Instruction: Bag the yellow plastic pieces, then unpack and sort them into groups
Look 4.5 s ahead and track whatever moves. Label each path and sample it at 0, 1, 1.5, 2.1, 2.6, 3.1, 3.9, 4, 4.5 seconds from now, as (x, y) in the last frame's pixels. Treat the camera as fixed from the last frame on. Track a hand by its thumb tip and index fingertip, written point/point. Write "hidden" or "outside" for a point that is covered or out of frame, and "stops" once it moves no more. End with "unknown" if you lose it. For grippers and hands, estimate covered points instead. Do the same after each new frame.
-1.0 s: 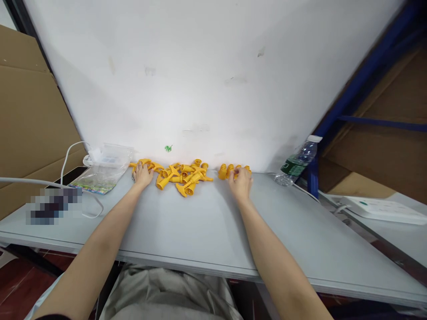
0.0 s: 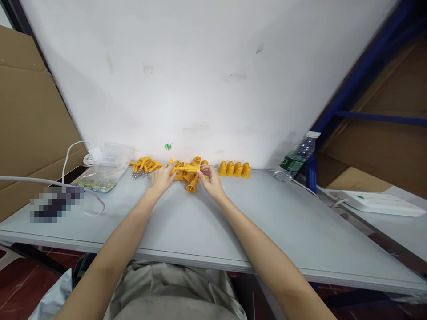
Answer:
yellow T-handle corkscrew: (177, 166) (179, 176) (164, 167) (149, 160) (144, 157) (139, 160) stops
yellow plastic corkscrew sleeve: (192, 168) (192, 176) (228, 166) (227, 173) stops
left hand: (175, 171)/(175, 163) (178, 177)/(179, 171) (162, 169)/(163, 165) (154, 165)/(155, 156) (147, 165)/(148, 157) (144, 165)/(145, 160) (145, 166)/(137, 160) (144, 167)/(137, 160) (145, 165)/(137, 155)
right hand: (198, 170)/(198, 169) (194, 177)/(190, 174) (225, 167)/(228, 165) (223, 175)/(226, 177) (222, 176)/(228, 175) (224, 174)/(229, 176) stops

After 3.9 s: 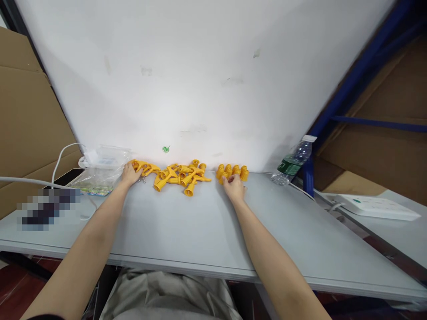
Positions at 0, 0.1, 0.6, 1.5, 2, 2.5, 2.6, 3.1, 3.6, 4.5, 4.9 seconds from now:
yellow T-handle corkscrew: (135, 165) (135, 165) (136, 165) (122, 185) stops
yellow T-handle corkscrew: hidden hidden (173, 169) (177, 167) (177, 163) (185, 160) (185, 160) (180, 164) (176, 170) (174, 170) (176, 179)
yellow plastic corkscrew sleeve: hidden hidden (186, 170) (190, 171) (188, 176) (196, 175) (195, 174) (193, 175) (187, 171) (187, 176) (189, 179)
left hand: (142, 169)/(134, 163) (141, 169)/(134, 162) (142, 168)/(134, 157) (176, 176)/(169, 180) (175, 176)/(173, 179) (119, 188)/(120, 183) (119, 187)/(121, 182) (160, 170)/(164, 155) (173, 177)/(176, 173) (172, 177)/(180, 168) (176, 183)/(180, 177)
right hand: (224, 177)/(228, 180) (224, 177)/(228, 180) (225, 175)/(229, 178) (197, 174)/(198, 178) (185, 178)/(185, 175) (193, 175)/(192, 172) (192, 175)/(192, 173) (190, 179)/(190, 171) (191, 179)/(186, 173) (190, 180)/(188, 177) (193, 179)/(189, 178)

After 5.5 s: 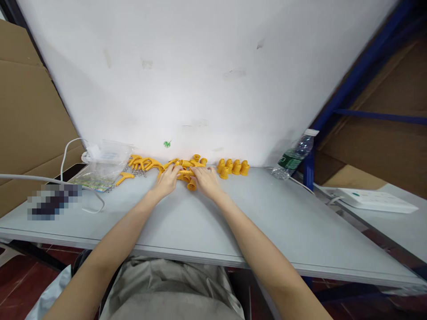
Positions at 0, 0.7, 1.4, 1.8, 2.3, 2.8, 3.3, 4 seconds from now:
yellow T-handle corkscrew: (177, 164) (174, 176) (150, 163) (127, 152) (134, 160) stops
yellow plastic corkscrew sleeve: (189, 166) (221, 163) (234, 172) (231, 172) stops
yellow T-handle corkscrew: (161, 177) (161, 177) (161, 177) (161, 177) (161, 177) (161, 177) (166, 176) (170, 163)
yellow plastic corkscrew sleeve: (177, 177) (177, 177) (177, 177) (177, 177) (177, 177) (177, 177) (178, 177) (188, 167)
left hand: (177, 175)/(183, 170) (180, 172)/(173, 173) (157, 162)/(154, 157) (138, 158)/(137, 150) (139, 168)/(139, 166) (155, 167)/(158, 166) (166, 177)/(168, 177) (174, 170)/(176, 166)
right hand: (193, 175)/(190, 169) (220, 163)/(218, 161) (231, 176)/(232, 174) (229, 177)/(231, 177) (227, 176)/(230, 177) (228, 176)/(231, 174) (228, 168)/(226, 167) (192, 174)/(189, 163)

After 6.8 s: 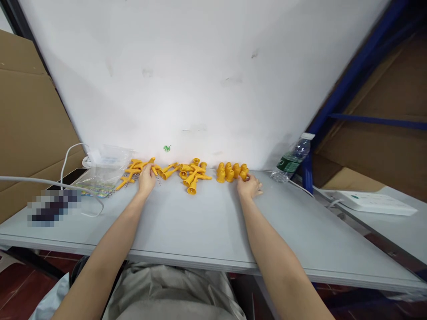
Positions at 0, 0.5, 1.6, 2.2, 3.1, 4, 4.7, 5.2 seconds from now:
yellow T-handle corkscrew: (150, 164) (141, 162) (138, 165) (138, 165) (138, 165) hidden hidden hidden
yellow T-handle corkscrew: (158, 171) (158, 171) (158, 171) (158, 171) (158, 171) (168, 167) (169, 152) (174, 164)
yellow plastic corkscrew sleeve: (169, 171) (169, 171) (169, 171) (169, 171) (169, 171) (174, 171) (178, 167) (189, 171)
right hand: (240, 177)/(244, 175) (242, 179)/(243, 176) (242, 180)/(242, 177) (242, 181)/(242, 178) (242, 180)/(243, 178) (220, 174)/(218, 171) (203, 173)/(201, 168) (191, 177)/(190, 168)

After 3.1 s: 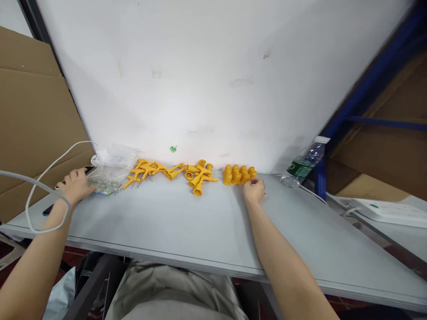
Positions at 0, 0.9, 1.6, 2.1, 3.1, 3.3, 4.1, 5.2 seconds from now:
yellow T-handle corkscrew: (163, 170) (173, 167) (175, 152) (180, 165) (183, 176) (183, 177) (169, 169) (147, 165)
yellow plastic corkscrew sleeve: (175, 172) (179, 172) (183, 167) (195, 172) (196, 177) (196, 177) (261, 178) (254, 179)
left hand: (94, 184)/(85, 171) (180, 174)/(176, 169) (183, 161)/(180, 161) (185, 167)/(180, 163) (183, 178)/(184, 172) (182, 179)/(183, 171) (168, 173)/(169, 168) (151, 165)/(156, 167)
right hand: (249, 183)/(250, 181) (226, 177)/(224, 173) (210, 174)/(208, 170) (197, 178)/(196, 170) (201, 178)/(196, 176) (201, 178)/(197, 174) (257, 178)/(261, 176) (256, 184)/(258, 180)

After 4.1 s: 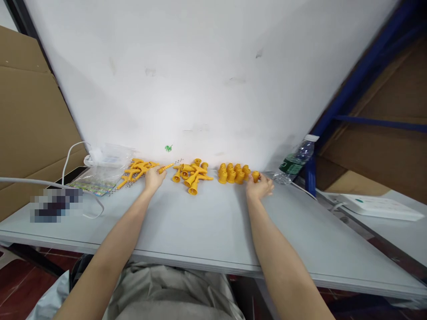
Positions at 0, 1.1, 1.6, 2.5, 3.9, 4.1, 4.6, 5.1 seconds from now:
yellow T-handle corkscrew: (165, 168) (143, 165) hidden hidden hidden hidden hidden hidden
yellow corkscrew with sleeve: (194, 178) (194, 178) (194, 178) (194, 178) (192, 177) (194, 177) (196, 166) (188, 177)
left hand: (164, 172)/(165, 168) (146, 164)/(151, 166) (93, 181)/(72, 172) (80, 190)/(61, 182) (185, 181)/(184, 176) (193, 182)/(192, 177) (193, 182)/(196, 170) (181, 178)/(181, 168)

